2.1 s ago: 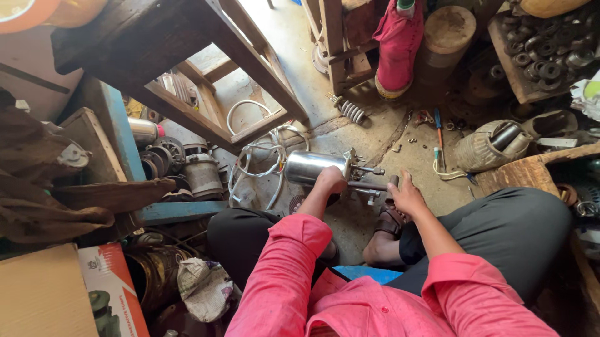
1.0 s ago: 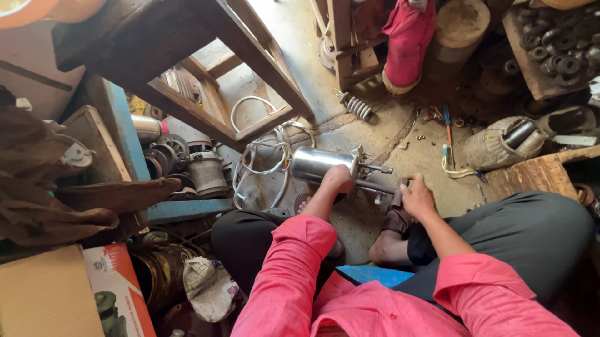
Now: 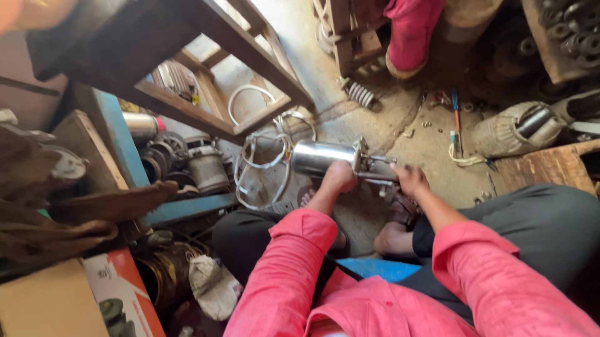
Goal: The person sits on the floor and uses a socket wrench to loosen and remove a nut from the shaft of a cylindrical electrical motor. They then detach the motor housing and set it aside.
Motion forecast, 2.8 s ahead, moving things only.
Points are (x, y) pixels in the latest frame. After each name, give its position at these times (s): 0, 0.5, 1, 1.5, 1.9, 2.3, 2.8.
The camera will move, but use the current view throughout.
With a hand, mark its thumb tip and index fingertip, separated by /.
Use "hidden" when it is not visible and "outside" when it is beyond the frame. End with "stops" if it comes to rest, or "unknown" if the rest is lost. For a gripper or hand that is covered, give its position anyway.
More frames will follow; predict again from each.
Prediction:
shiny steel cylindrical motor: (324, 158) (325, 162) (321, 161) (318, 167) (316, 170) (317, 170) (323, 170)
T-handle socket wrench: (386, 178) (403, 179) (399, 186) (400, 185) (393, 187) (395, 187) (399, 186)
right hand: (389, 161)/(400, 173) (404, 185)/(407, 175) (404, 195)/(400, 182) (407, 193)/(405, 182) (400, 194)/(397, 184) (396, 194)/(396, 184) (391, 191)/(407, 186)

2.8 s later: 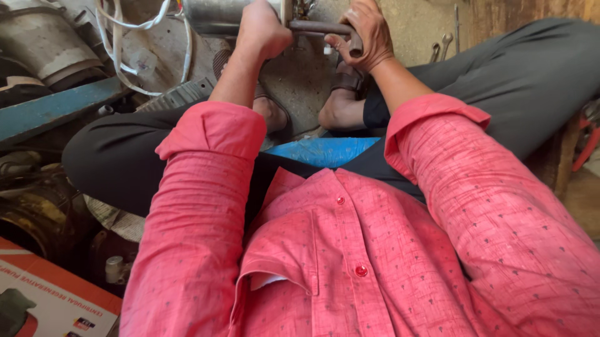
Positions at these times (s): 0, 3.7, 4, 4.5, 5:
shiny steel cylindrical motor: (230, 14) (231, 34) (245, 36) (245, 31) (301, 20)
T-handle socket wrench: (337, 30) (344, 30) (352, 32) (362, 29) outside
left hand: (283, 34)/(274, 32) (301, 43)/(289, 38) (298, 40)/(293, 36) (299, 40)/(294, 29) (300, 20)/(295, 23)
right hand: (326, 39)/(347, 29) (351, 19)/(357, 27) (357, 25)/(367, 34) (361, 20)/(364, 33) (380, 6)/outside

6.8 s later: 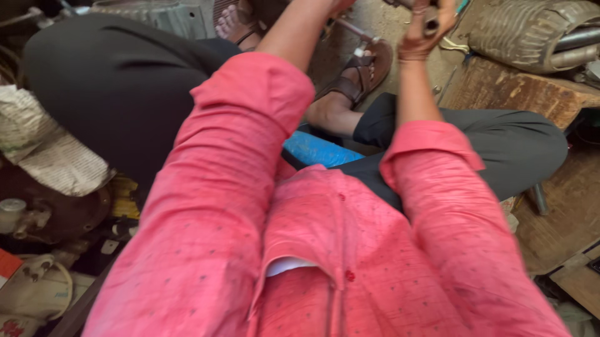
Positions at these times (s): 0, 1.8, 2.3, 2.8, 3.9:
shiny steel cylindrical motor: (333, 19) hidden (310, 14) hidden outside
T-handle socket wrench: hidden (397, 7) (380, 47) (405, 30) (434, 11)

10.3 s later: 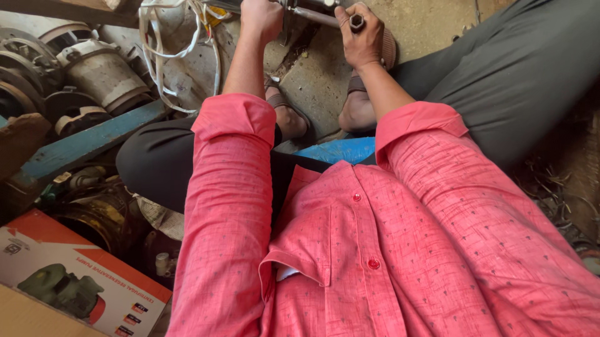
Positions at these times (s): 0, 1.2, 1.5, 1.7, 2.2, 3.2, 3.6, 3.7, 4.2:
shiny steel cylindrical motor: (232, 5) outside outside outside outside outside outside stops
T-handle socket wrench: (333, 21) outside outside outside outside outside outside outside outside
left hand: outside (272, 2)/(268, 2) (269, 13)/(269, 19) (268, 18)/(271, 12) (266, 20)/(269, 14) (285, 40)/(274, 46) (272, 56)/(265, 56) (276, 57)/(267, 55) (276, 58)/(274, 55)
right hand: (335, 3)/(346, 17) outside/(343, 18) outside/(343, 19) outside/(344, 20) outside/(344, 19) (332, 5)/(342, 24) (330, 10)/(341, 28) (330, 12)/(341, 29) (326, 21)/(338, 37)

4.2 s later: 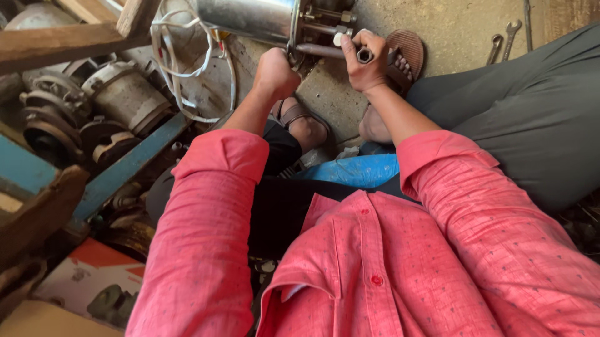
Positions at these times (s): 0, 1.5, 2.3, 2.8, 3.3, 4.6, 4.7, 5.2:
shiny steel cylindrical motor: (253, 17) outside outside outside outside (336, 35) (335, 40) (339, 57)
T-handle socket wrench: (337, 53) hidden (422, 6) (432, 12) (432, 12) (432, 12) (432, 12) hidden
left hand: (291, 75)/(289, 70) (303, 20)/(302, 7) (235, 24)/outside (165, 28)/outside (95, 79)/(27, 4) (319, 31)/(300, 6) (321, 30)/(299, 12) (303, 58)/(299, 36)
right hand: (343, 38)/(356, 53) outside outside outside outside (337, 19)/outside (344, 29)/outside (374, 93)/(373, 48)

